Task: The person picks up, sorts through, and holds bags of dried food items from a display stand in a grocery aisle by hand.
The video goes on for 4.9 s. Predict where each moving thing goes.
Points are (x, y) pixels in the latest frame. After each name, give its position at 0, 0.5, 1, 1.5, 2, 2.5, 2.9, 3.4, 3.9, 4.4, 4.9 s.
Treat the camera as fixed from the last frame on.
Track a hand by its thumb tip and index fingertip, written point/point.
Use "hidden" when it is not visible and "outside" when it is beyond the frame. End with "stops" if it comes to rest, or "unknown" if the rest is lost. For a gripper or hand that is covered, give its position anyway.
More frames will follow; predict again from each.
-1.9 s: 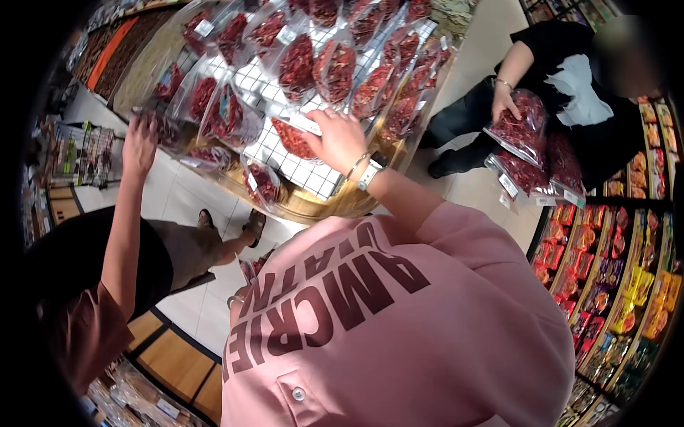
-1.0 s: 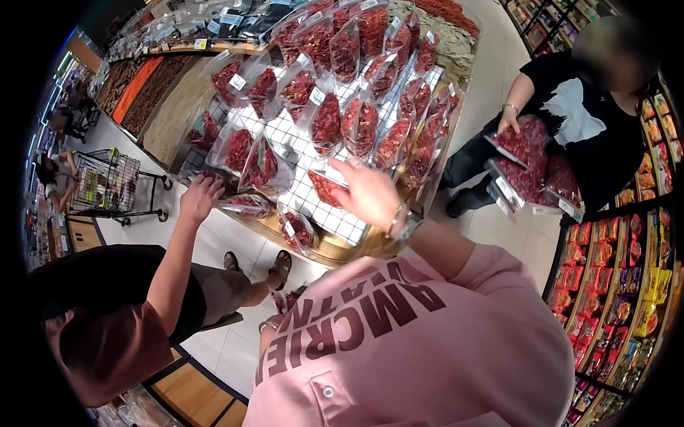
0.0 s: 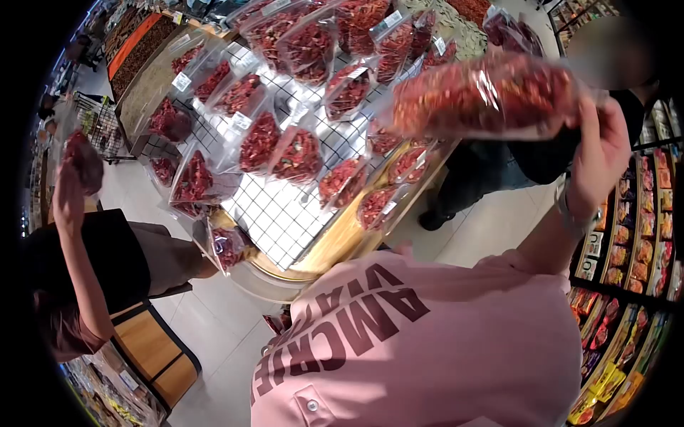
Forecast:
clear bag of dried red chilies: (481, 98) (484, 73) (465, 102) (461, 105) hidden hidden hidden hidden hidden hidden hidden
clear bag of dried red chilies: (259, 139) (259, 139) (259, 139) (259, 139) (259, 139) (259, 139) (241, 166) (248, 229) (267, 231) (274, 233) (274, 233)
clear bag of dried red chilies: (240, 94) (240, 94) (240, 94) (240, 94) (240, 94) (240, 94) (240, 94) (240, 94) (240, 94) (240, 94) (196, 92)
flat packet of dried red chilies: (273, 322) (294, 321) (292, 315) (294, 317) (286, 327) (248, 325) (222, 325) (221, 310) (217, 313) (226, 314) (229, 317)
flat packet of dried red chilies: (284, 318) (306, 313) (306, 311) (309, 312) (299, 319) (260, 320) (232, 322) (232, 311) (228, 310) (237, 314) (239, 316)
left hand: (225, 276)/(223, 262) (292, 327)/(287, 321) (308, 327)/(305, 327) (320, 333)/(315, 336) (311, 342)/(309, 344) (261, 347)/(264, 348) (235, 347)/(236, 346) (232, 334)/(232, 334) (229, 333)/(230, 332) (238, 336)/(238, 336) (239, 336)/(240, 336)
right hand: (584, 97)/(579, 92) (514, 64)/(517, 64) (477, 93)/(479, 91) (475, 78)/(464, 66) (362, 142)/(348, 126) (247, 127)/(228, 118) (225, 155)/(219, 152) (217, 231)/(218, 228) (236, 245)/(234, 231) (191, 65)/(177, 56) (194, 60)/(197, 59)

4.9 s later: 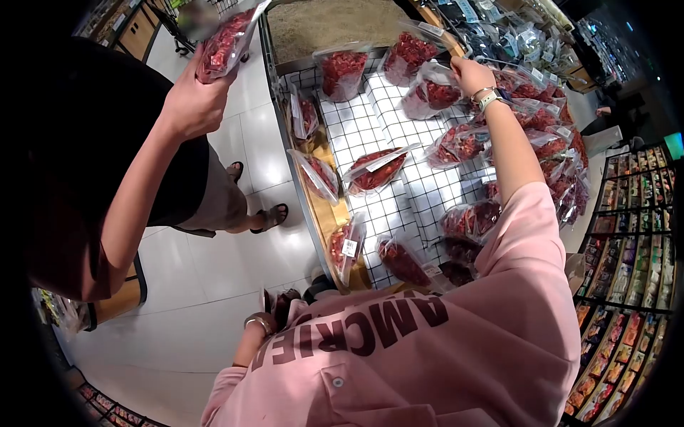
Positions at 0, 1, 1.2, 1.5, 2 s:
clear bag of dried red chilies: (409, 56) (411, 59) (414, 58) (424, 60) (425, 57)
right hand: (456, 71)/(457, 72) (427, 40)/(432, 34) (434, 36)/(440, 37) (448, 38)/(453, 40) (462, 83)/(476, 77)

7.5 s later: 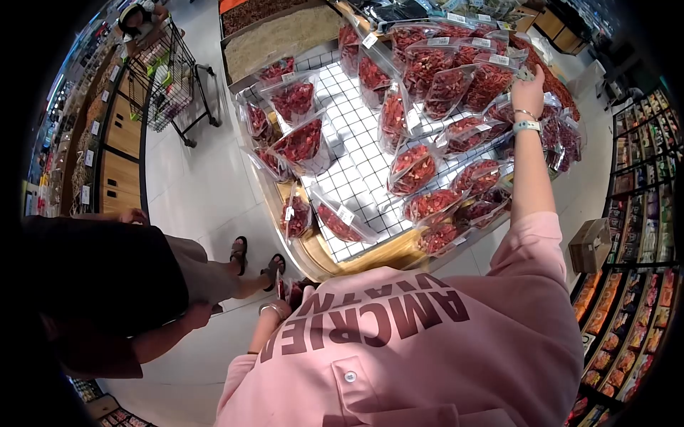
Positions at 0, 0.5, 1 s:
right hand: (519, 81)/(535, 67) (426, 118)/(437, 101) (410, 111)/(416, 111)

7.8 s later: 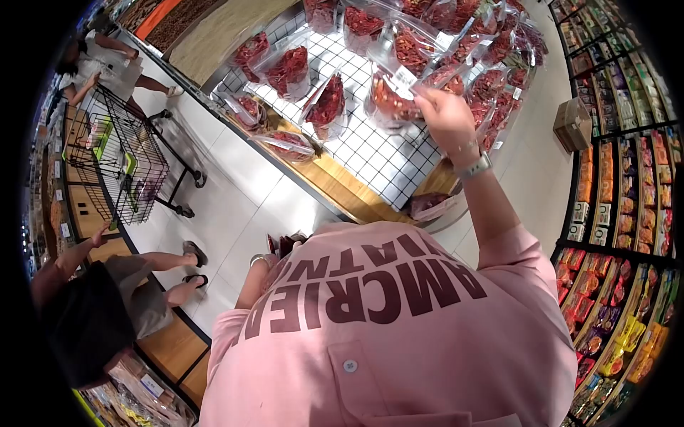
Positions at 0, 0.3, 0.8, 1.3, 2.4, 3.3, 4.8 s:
clear bag of dried red chilies: (393, 98) (388, 81) (388, 74) (387, 74) (318, 6) stops
clear bag of dried red chilies: (246, 109) (246, 109) (246, 109) (246, 109) (245, 104) (372, 129) (296, 90)
flat packet of dried red chilies: hidden hidden (271, 246) (254, 241) (196, 184) (206, 177) (187, 143)
flat packet of dried red chilies: hidden hidden (287, 246) (270, 243) (207, 192) (215, 185) (196, 148)
right hand: (419, 99)/(414, 90) (400, 71)/(406, 68) (407, 61)/(412, 60) (409, 69)/(415, 42) (243, 97)/(246, 94) (394, 133)/(394, 120) (262, 38)/(262, 24)

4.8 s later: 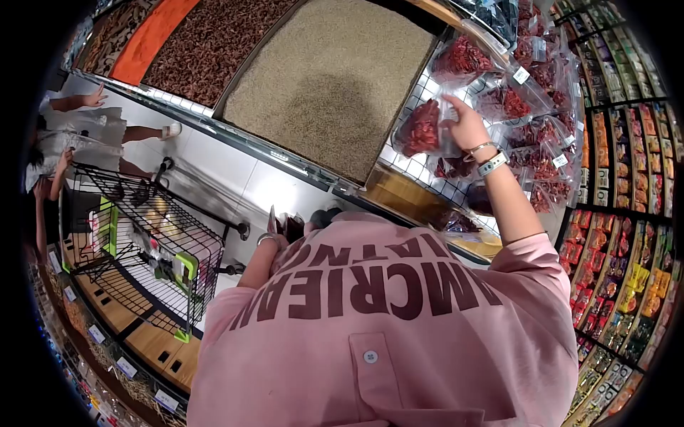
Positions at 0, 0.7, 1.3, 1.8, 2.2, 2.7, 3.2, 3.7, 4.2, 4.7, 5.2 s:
clear bag of dried red chilies: (421, 127) (422, 130) (444, 105) (459, 73) stops
clear bag of dried red chilies: (454, 167) (454, 167) (454, 167) (454, 167) (454, 167) (454, 167) (454, 167) (439, 132) (430, 114) stops
flat packet of dried red chilies: (275, 223) (279, 207) (277, 209) (276, 207) (277, 207) (275, 205) (273, 205) (274, 206) (276, 215) (293, 227) (385, 270)
flat packet of dried red chilies: (292, 227) (295, 211) (293, 211) (290, 210) (292, 211) (290, 209) (289, 209) (288, 210) (291, 217) (306, 249) (312, 281)
left hand: (290, 249)/(285, 246) (288, 230)/(285, 226) (284, 230)/(280, 227) (282, 229)/(278, 227) (282, 228)/(279, 227) (280, 228)/(276, 228) (279, 227)/(275, 227) (277, 228)/(273, 229) (280, 237)/(276, 239) (303, 256)/(298, 259) (335, 295)/(324, 303)
right hand: (446, 123)/(440, 99) (458, 132)/(439, 110) (477, 78)/(482, 79) (486, 61)/(490, 62) (485, 61)/(489, 62) (487, 66)/(491, 62) (495, 152)/(487, 143) (464, 120)/(473, 123) (410, 145)/(409, 125) (307, 238)/(303, 236) (402, 263)/(406, 261)

